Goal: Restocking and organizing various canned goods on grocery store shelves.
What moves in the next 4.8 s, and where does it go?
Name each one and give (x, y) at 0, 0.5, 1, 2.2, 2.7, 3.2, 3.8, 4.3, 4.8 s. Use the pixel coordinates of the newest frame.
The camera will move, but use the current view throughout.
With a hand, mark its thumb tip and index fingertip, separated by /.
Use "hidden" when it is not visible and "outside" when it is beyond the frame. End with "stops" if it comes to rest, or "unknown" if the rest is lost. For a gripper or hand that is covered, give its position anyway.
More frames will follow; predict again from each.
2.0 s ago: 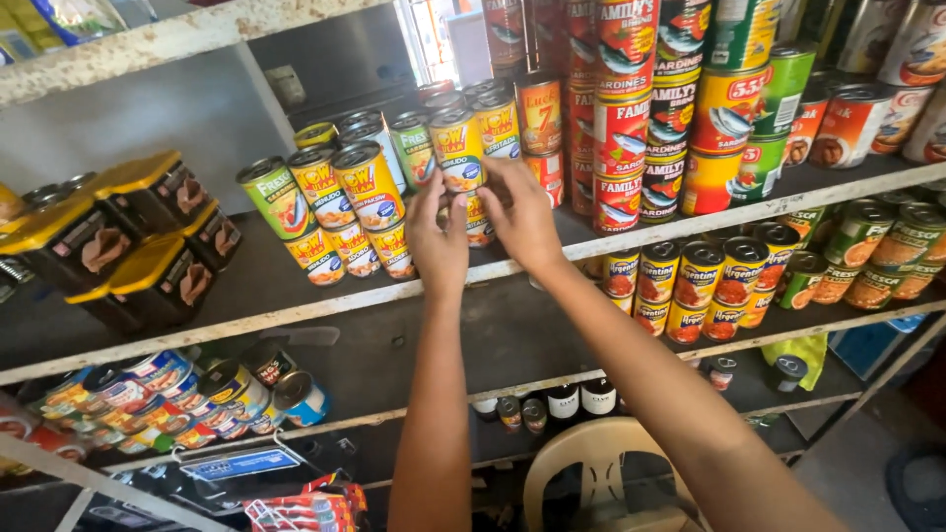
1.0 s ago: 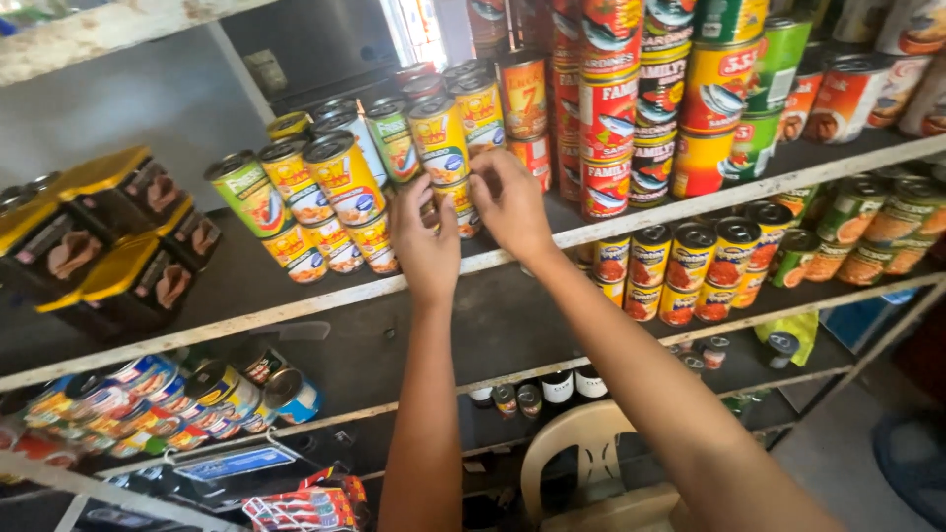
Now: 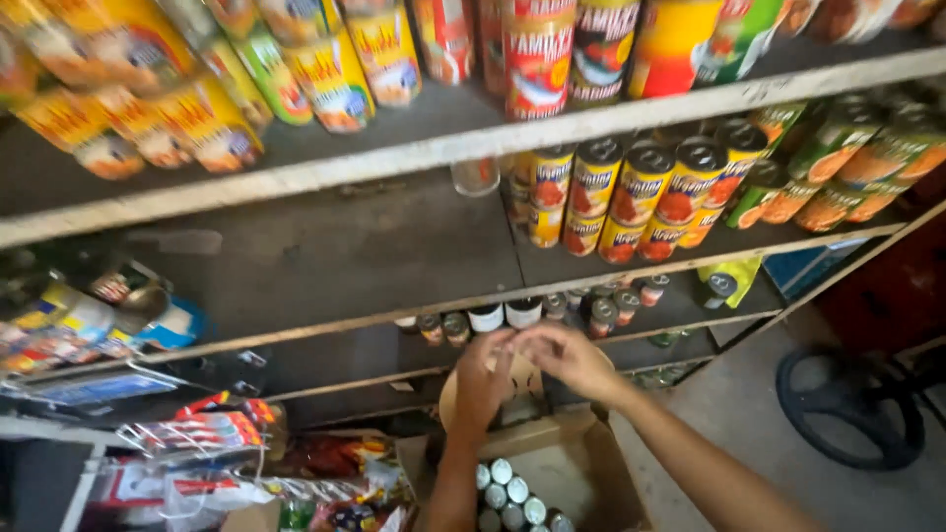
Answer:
yellow Wow Ulam can: hidden (569, 468) (566, 469) (534, 378) (331, 185) (276, 124) (254, 116) (267, 122) (284, 139)
left hand: (509, 343)/(508, 329) (558, 444)/(554, 434) (557, 473)/(555, 450) (529, 410)/(499, 365) (360, 242)/(320, 191) (266, 169)/(221, 119) (272, 180)/(227, 157) (276, 182)/(221, 144) (274, 202)/(251, 186)
right hand: (527, 356)/(514, 345) (561, 435)/(550, 424) (569, 482)/(557, 443) (532, 397)/(531, 335) (355, 244)/(349, 137) (291, 165)/(316, 112) (299, 172)/(298, 121) (311, 162)/(299, 123) (328, 177)/(315, 136)

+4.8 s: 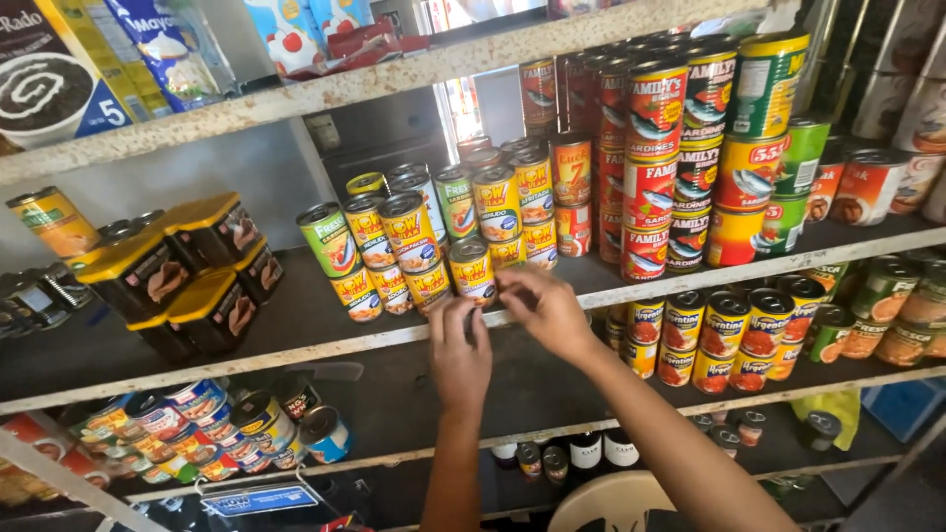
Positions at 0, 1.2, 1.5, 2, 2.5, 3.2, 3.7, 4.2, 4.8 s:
yellow Wow Ulam can: hidden hidden hidden outside outside (586, 458) (495, 299) (476, 254) (479, 241)
left hand: (478, 312)/(469, 302) outside outside outside outside (598, 489)/(573, 459) (506, 333)/(480, 305) (490, 283)/(458, 255) (486, 277)/(461, 260)
right hand: (505, 299)/(501, 275) outside outside outside outside (594, 475)/(597, 436) (518, 316)/(521, 278) (496, 262)/(502, 233) (498, 260)/(508, 234)

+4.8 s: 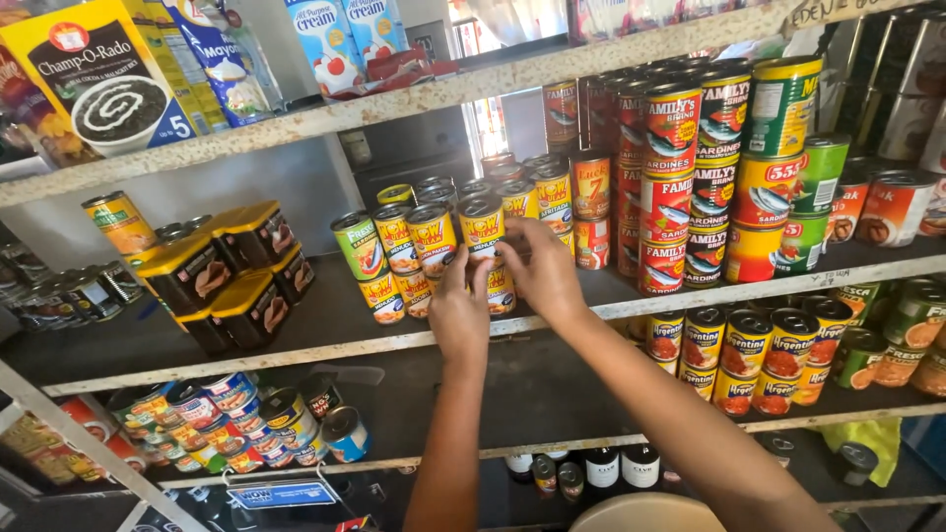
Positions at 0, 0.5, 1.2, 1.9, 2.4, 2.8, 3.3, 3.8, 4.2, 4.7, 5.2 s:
yellow Wow Ulam can: hidden hidden hidden hidden hidden hidden outside outside outside (616, 430) (550, 295)
left hand: (487, 263)/(463, 247) (482, 271)/(474, 258) (497, 291)/(493, 286) (569, 391)/(565, 382) (656, 526)/(651, 520) outside outside outside outside (611, 466)/(591, 433) (554, 331)/(537, 309)
right hand: (499, 246)/(509, 222) (495, 253)/(506, 235) (536, 313)/(535, 303) (590, 414)/(577, 384) outside/(668, 516) outside outside outside outside (631, 455)/(624, 405) (564, 316)/(563, 281)

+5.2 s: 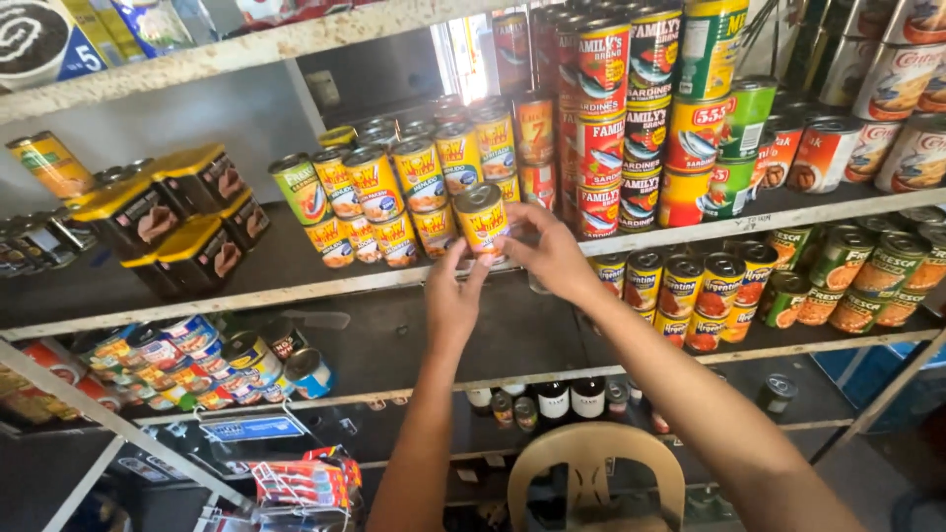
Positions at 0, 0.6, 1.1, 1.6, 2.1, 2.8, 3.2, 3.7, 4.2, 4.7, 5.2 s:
yellow Wow Ulam can: (482, 222) (491, 215) (500, 209) (500, 210) (500, 238) stops
yellow Wow Ulam can: hidden hidden hidden hidden hidden hidden outside outside (607, 509) (564, 345) (504, 188)
left hand: (488, 259)/(475, 238) (485, 240)/(473, 234) (490, 230)/(482, 227) (489, 232)/(481, 231) (525, 303)/(525, 286) (595, 527)/(588, 513) outside outside (577, 515)/(589, 501) (565, 380)/(549, 350) (501, 227)/(487, 203)
right hand: (498, 244)/(499, 210) (500, 235)/(508, 206) (507, 229)/(523, 193) (511, 233)/(521, 202) (541, 258)/(538, 242) (601, 527)/(591, 515) outside outside (612, 526)/(599, 500) (574, 366)/(579, 331) (520, 208)/(529, 178)

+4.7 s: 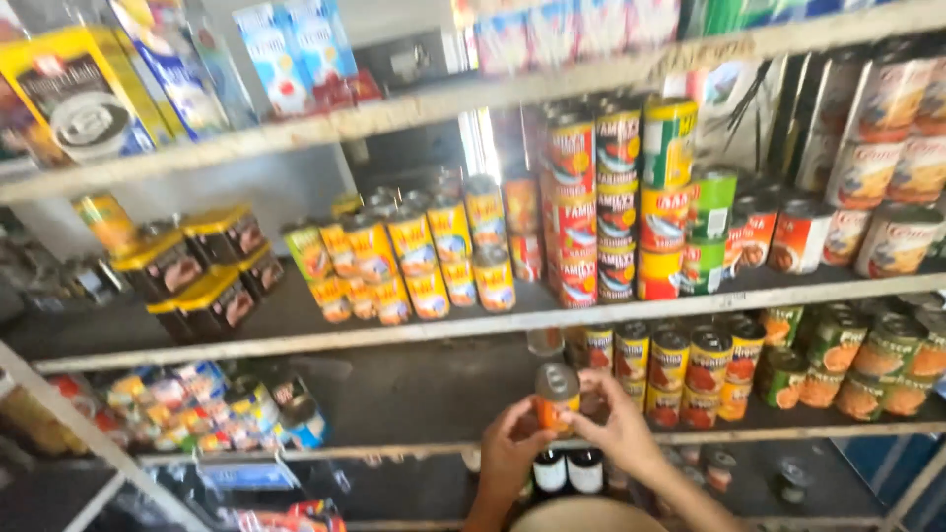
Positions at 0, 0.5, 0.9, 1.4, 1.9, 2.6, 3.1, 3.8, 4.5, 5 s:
yellow Wow Ulam can: (557, 398) (493, 238) (485, 216) (480, 216) (477, 219) (478, 232) (487, 258) stops
left hand: (555, 433)/(541, 400) (492, 274)/(481, 251) (463, 235)/(466, 222) (464, 245)/(461, 221) (479, 262)/(461, 236) (476, 288)/(463, 261) (482, 299)/(466, 273) (539, 466)/(530, 443) outside outside
right hand: (564, 418)/(571, 383) (507, 256)/(517, 229) (481, 221)/(511, 210) (471, 222)/(514, 200) (472, 247)/(498, 214) (490, 280)/(497, 249) (492, 294)/(500, 256) (567, 462)/(559, 429) outside outside

